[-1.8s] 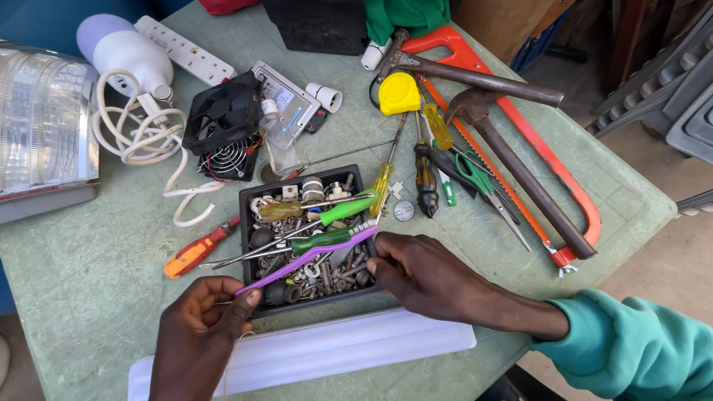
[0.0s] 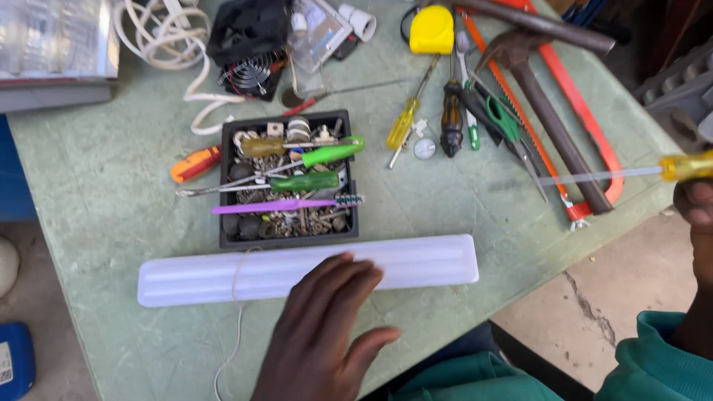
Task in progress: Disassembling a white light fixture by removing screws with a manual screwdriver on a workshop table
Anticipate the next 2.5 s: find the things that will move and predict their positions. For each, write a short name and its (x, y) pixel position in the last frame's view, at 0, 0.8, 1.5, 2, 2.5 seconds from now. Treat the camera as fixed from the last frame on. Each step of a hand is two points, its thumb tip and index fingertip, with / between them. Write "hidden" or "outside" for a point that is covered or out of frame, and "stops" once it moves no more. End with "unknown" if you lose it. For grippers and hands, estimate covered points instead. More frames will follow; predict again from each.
long white light fixture: (309, 271) (320, 267) (320, 329) (318, 312) (325, 315)
yellow-handled screwdriver: (657, 169) (505, 264) (554, 311) (627, 185) (438, 237)
left hand: (395, 335)/(373, 271) (218, 327)/(168, 264) (168, 377)/(185, 354) (158, 352)/(185, 342) (150, 340)/(183, 335)
right hand: outside (482, 300)/(457, 237) (462, 243)/(484, 276) (614, 149)/(602, 154) (469, 254)/(443, 194)

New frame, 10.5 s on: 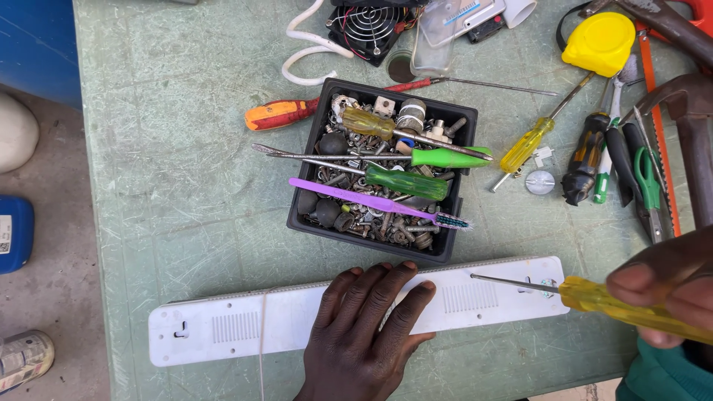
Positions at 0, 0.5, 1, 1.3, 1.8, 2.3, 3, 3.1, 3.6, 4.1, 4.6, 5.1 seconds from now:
long white light fixture: (359, 311) (347, 317) (348, 316) (361, 317) (384, 295) (398, 303) (390, 301) (391, 301) (385, 307) (362, 309) (373, 297) (378, 303)
yellow-handled screwdriver: (572, 292) (561, 313) (554, 307) (562, 275) (574, 232) (562, 249) stops
thin metal screwdriver shaft: (501, 86) (501, 86) (501, 86) (501, 86) (501, 86) (501, 86) (501, 86) (501, 86) (491, 84) (662, 235) (586, 360) (534, 358)
left hand: (442, 326)/(425, 288) (442, 331)/(424, 288) (446, 333)/(427, 289) (446, 332)/(431, 288) (444, 316)/(439, 285) (435, 335)/(428, 294) (441, 327)/(432, 290) (443, 328)/(432, 291) (448, 330)/(437, 289) (441, 335)/(430, 294) (440, 326)/(432, 285) (453, 342)/(438, 291)
right hand: (653, 281)/(643, 307) outside/(634, 303) (702, 347)/(603, 295) (641, 226)/(640, 176) (545, 207)/(556, 172) outside (662, 133)/(668, 128) (664, 128)/(671, 121) (496, 85)/(500, 77) (686, 156)/(664, 179) (587, 360)/(574, 335) (542, 382)/(530, 365)

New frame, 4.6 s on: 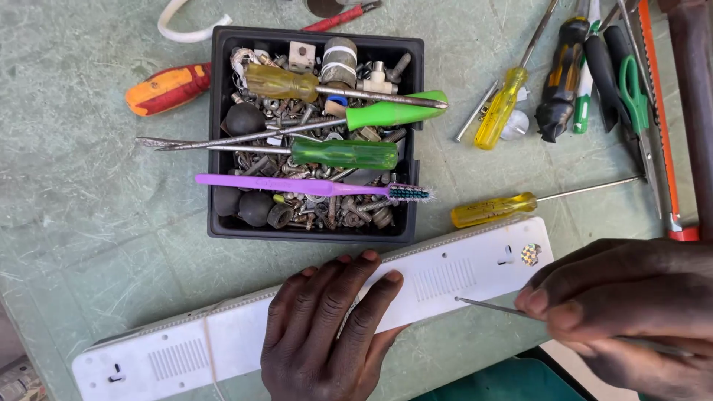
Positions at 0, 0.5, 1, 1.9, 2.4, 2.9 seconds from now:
long white light fixture: (317, 313) (320, 325) (370, 398) (359, 311) (398, 302) (398, 306)
thin metal screwdriver shaft: (574, 327) (515, 344) (556, 387) (513, 350) (496, 349) hidden
left hand: (406, 324)/(393, 275) (421, 345)/(398, 285) outside (605, 336)/outside (604, 350)/(602, 374) (604, 342)/(574, 389)
right hand: (576, 341)/(560, 316) (525, 396)/(509, 374) (564, 394)/(537, 360) (493, 301)/(475, 237) (546, 349)/(508, 309) (564, 366)/(512, 321)

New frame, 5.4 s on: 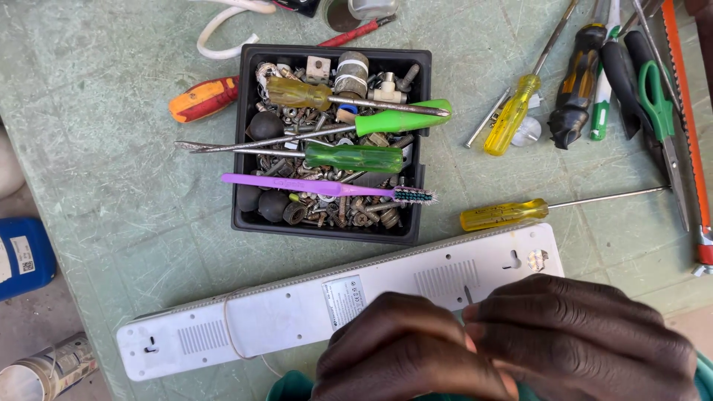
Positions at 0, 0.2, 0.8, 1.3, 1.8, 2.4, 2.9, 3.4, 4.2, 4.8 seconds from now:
long white light fixture: (342, 302) (333, 303) (334, 305) (308, 311) (307, 337) (315, 332) (320, 331) (326, 326) (322, 338) (322, 341)
thin metal screwdriver shaft: (474, 314) (608, 276) (521, 282) (508, 305) hidden hidden (570, 352) (549, 336) hidden hidden
left hand: outside/(586, 357) (492, 354)/(457, 283) (462, 323)/(436, 295) (476, 361)/(448, 292) outside/(538, 389) (478, 368)/(495, 388) (510, 387)/(528, 391) (517, 320)/(488, 375) unknown
right hand: (505, 380)/(474, 341) (617, 277)/(589, 257) (498, 298)/(476, 282) (492, 301)/(463, 279) (486, 346)/(474, 339) (482, 299)/(476, 322) (514, 293)/(571, 325) (494, 309)/(549, 321) (504, 305)/(544, 319) (512, 293)/(493, 307)

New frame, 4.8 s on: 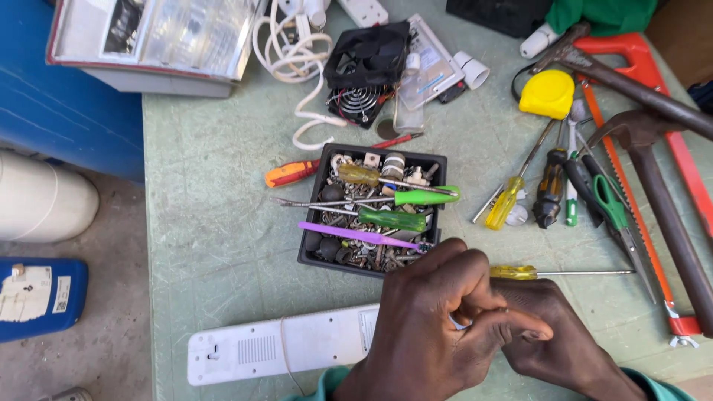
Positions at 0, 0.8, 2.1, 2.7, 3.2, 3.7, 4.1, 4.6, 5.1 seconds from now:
long white light fixture: (359, 335) (353, 344) (377, 337) (356, 319) (368, 344) (361, 345) (380, 332) (380, 340) (364, 340)
thin metal screwdriver shaft: hidden hidden (526, 317) (512, 322) (610, 318) (626, 296) (569, 293) (408, 334) (361, 342)
left hand: (549, 327)/(480, 316) (517, 306)/(513, 320) (383, 350)/(350, 291) (212, 316)/(221, 288) (255, 380)/(208, 342) (243, 384)/(215, 330) (261, 382)/(220, 325) (265, 383)/(224, 351) (263, 389)/(226, 343)
right hand: (504, 317)/(489, 326) (487, 303)/(522, 323) (474, 304)/(464, 299) (465, 315)/(450, 310) (583, 318)/(594, 315) (589, 300)/(599, 287) (563, 296)/(569, 278) (372, 350)/(371, 331) (337, 348)/(332, 339)

